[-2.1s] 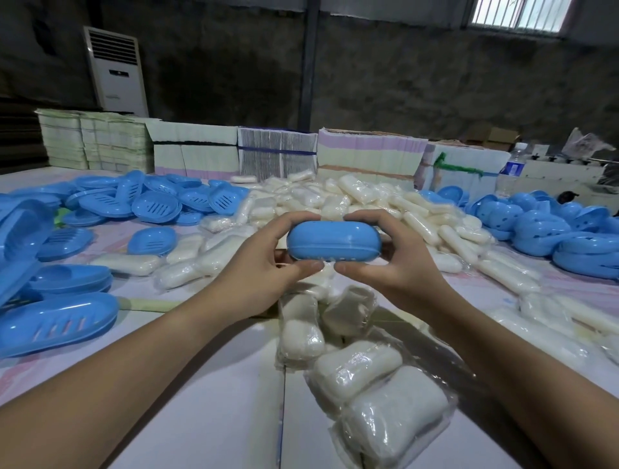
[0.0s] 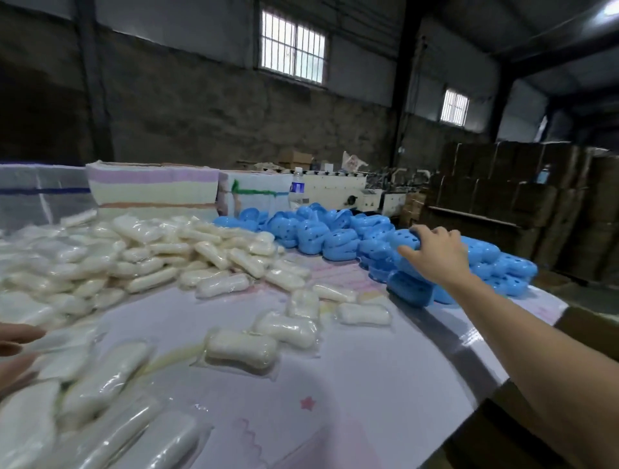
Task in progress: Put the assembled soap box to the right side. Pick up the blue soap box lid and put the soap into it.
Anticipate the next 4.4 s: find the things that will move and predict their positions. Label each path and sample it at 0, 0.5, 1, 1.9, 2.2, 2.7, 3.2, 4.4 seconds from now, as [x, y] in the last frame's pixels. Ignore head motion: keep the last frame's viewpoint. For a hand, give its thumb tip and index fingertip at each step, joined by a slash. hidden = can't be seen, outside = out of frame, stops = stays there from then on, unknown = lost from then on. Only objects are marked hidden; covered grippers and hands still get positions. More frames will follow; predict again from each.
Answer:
blue slotted soap box lid: outside outside outside outside outside outside [0, 372] [27, 360]
wrapped white soap bar: [222, 284] [222, 284] [222, 284] [222, 284] [222, 284] [222, 284] [222, 284] [211, 293]

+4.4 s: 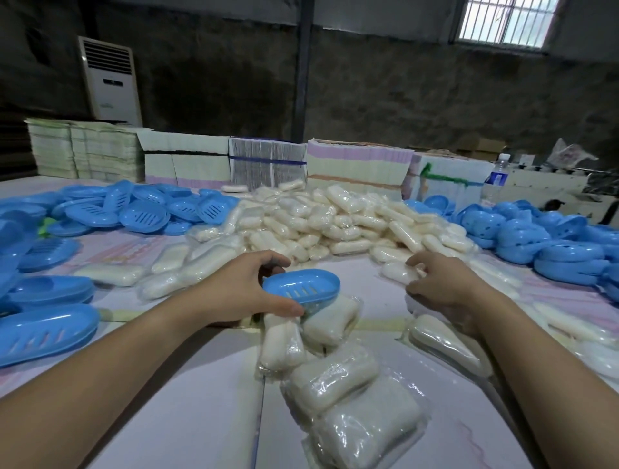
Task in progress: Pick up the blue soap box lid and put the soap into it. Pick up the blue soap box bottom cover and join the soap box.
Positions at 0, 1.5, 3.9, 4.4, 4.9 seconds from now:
blue slotted soap box lid: [302, 286] [311, 298] hidden [329, 292] [321, 293]
wrapped white soap bar: [403, 275] [310, 289] hidden [318, 287] [317, 289]
blue perforated soap box cover: hidden hidden hidden [400, 206] [336, 257]
right hand: [411, 287]/[405, 262] [340, 288]/[334, 279] unknown

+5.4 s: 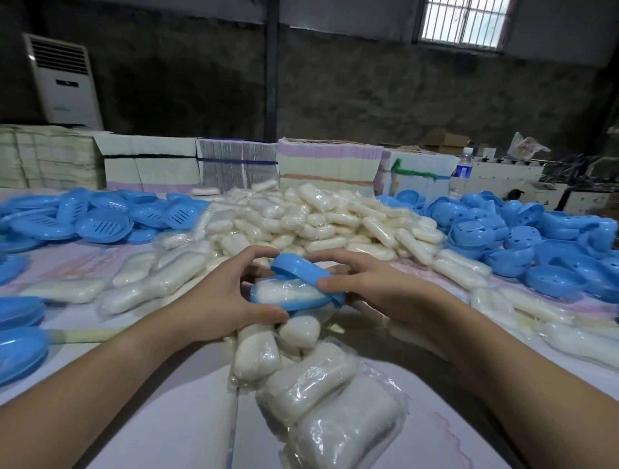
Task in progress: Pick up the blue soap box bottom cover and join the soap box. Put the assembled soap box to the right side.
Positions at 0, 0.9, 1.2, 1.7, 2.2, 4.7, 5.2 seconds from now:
blue slotted soap box lid: [291, 299] [294, 294] [293, 294] [297, 286] [296, 286] hidden [616, 332]
blue perforated soap box cover: [308, 277] [294, 281] [293, 281] [297, 272] [296, 274] hidden [617, 320]
left hand: [283, 320]/[284, 257] [285, 316]/[281, 265] [284, 314]/[278, 270] [278, 308]/[287, 261] [276, 307]/[278, 273] unknown
right hand: [315, 284]/[300, 263] [301, 299]/[286, 268] [302, 305]/[281, 269] [299, 291]/[286, 255] [299, 300]/[283, 256] unknown

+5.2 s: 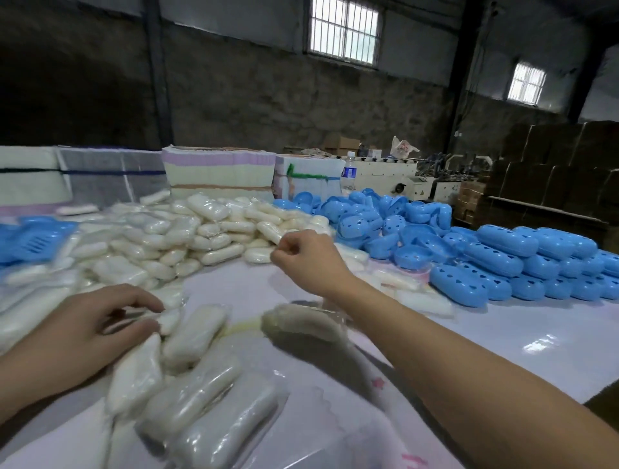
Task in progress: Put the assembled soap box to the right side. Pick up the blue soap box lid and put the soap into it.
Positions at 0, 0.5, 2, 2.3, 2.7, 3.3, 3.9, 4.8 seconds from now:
blue slotted soap box lid: outside outside outside [124, 244] [147, 293] [160, 299] [159, 307] [150, 308]
wrapped white soap bar: hidden hidden hidden hidden hidden hidden [303, 245] [180, 278]
left hand: [155, 323]/[158, 305] [148, 316]/[153, 318] outside/[19, 264] [119, 280]/[123, 267] [142, 324]/[149, 313] [174, 322]/[165, 294] [174, 332]/[164, 292] [174, 333]/[148, 267]
right hand: [274, 255]/[278, 265] [161, 292]/[161, 302] [140, 284]/[127, 290] [207, 232]/[202, 223] [198, 266]/[186, 258] [215, 279]/[208, 281] [295, 249]/[303, 235] [180, 286]/[170, 263]

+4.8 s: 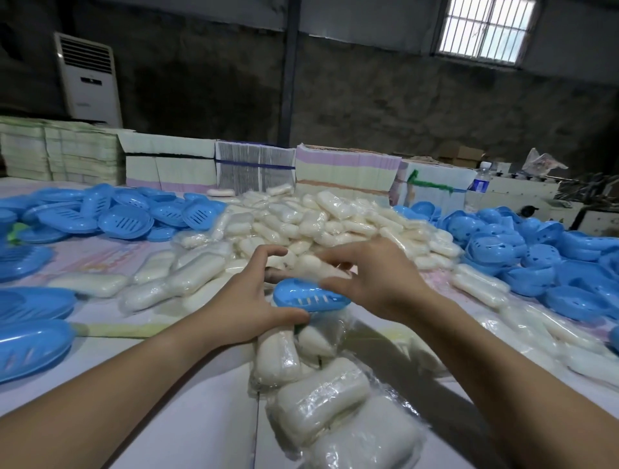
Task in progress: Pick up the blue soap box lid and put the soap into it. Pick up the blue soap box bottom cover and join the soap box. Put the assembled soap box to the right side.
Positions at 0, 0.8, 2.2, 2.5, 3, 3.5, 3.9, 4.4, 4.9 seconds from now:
blue slotted soap box lid: [310, 296] [318, 299] [346, 294] [335, 297] [310, 299] [309, 302] [310, 303] [313, 290] [314, 287]
wrapped white soap bar: [319, 270] [314, 292] [316, 292] [316, 292] [300, 295] [296, 303] hidden hidden hidden
blue perforated soap box cover: hidden hidden [472, 229] [394, 234] [327, 279] [317, 285] [310, 290] [314, 278] [313, 274]
left hand: [311, 322]/[294, 253] [310, 325]/[299, 265] [308, 329]/[299, 263] [304, 330]/[302, 273] [299, 324]/[290, 262] [307, 322]/[300, 267] [303, 319]/[298, 273] [301, 304]/[300, 264] [298, 300]/[297, 264]
right hand: [319, 278]/[311, 254] [368, 253]/[360, 252] [460, 245]/[470, 232] [391, 243]/[385, 218] [331, 300]/[311, 266] [325, 305]/[303, 275] [317, 310]/[296, 279] [329, 302]/[316, 265] [329, 298]/[317, 260]

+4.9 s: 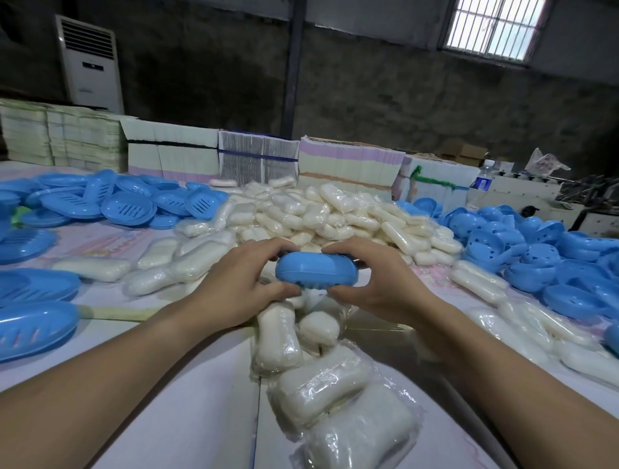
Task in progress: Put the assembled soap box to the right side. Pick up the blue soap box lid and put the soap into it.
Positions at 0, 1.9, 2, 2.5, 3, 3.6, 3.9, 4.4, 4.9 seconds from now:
blue slotted soap box lid: [316, 277] outside outside hidden hidden hidden hidden hidden hidden
blue perforated soap box cover: [316, 264] outside outside hidden hidden hidden hidden hidden hidden
blue slotted soap box lid: [35, 287] [35, 287] [35, 287] [35, 287] [35, 287] [40, 287] [42, 287] [214, 216] [306, 276]
left hand: [300, 289]/[300, 254] [261, 315]/[288, 324] [282, 317]/[291, 323] [287, 290]/[299, 284] [262, 270]/[276, 276] [103, 282]/[72, 273] [76, 280]/[82, 265] [190, 229]/[214, 216] [265, 292]/[274, 282]
right hand: [330, 288]/[319, 251] [549, 280]/[546, 274] [492, 268]/[485, 265] [303, 260]/[298, 266] [282, 274]/[268, 267] [269, 286]/[256, 277] [273, 285]/[261, 278] [295, 262]/[285, 255] [335, 241]/[329, 232]

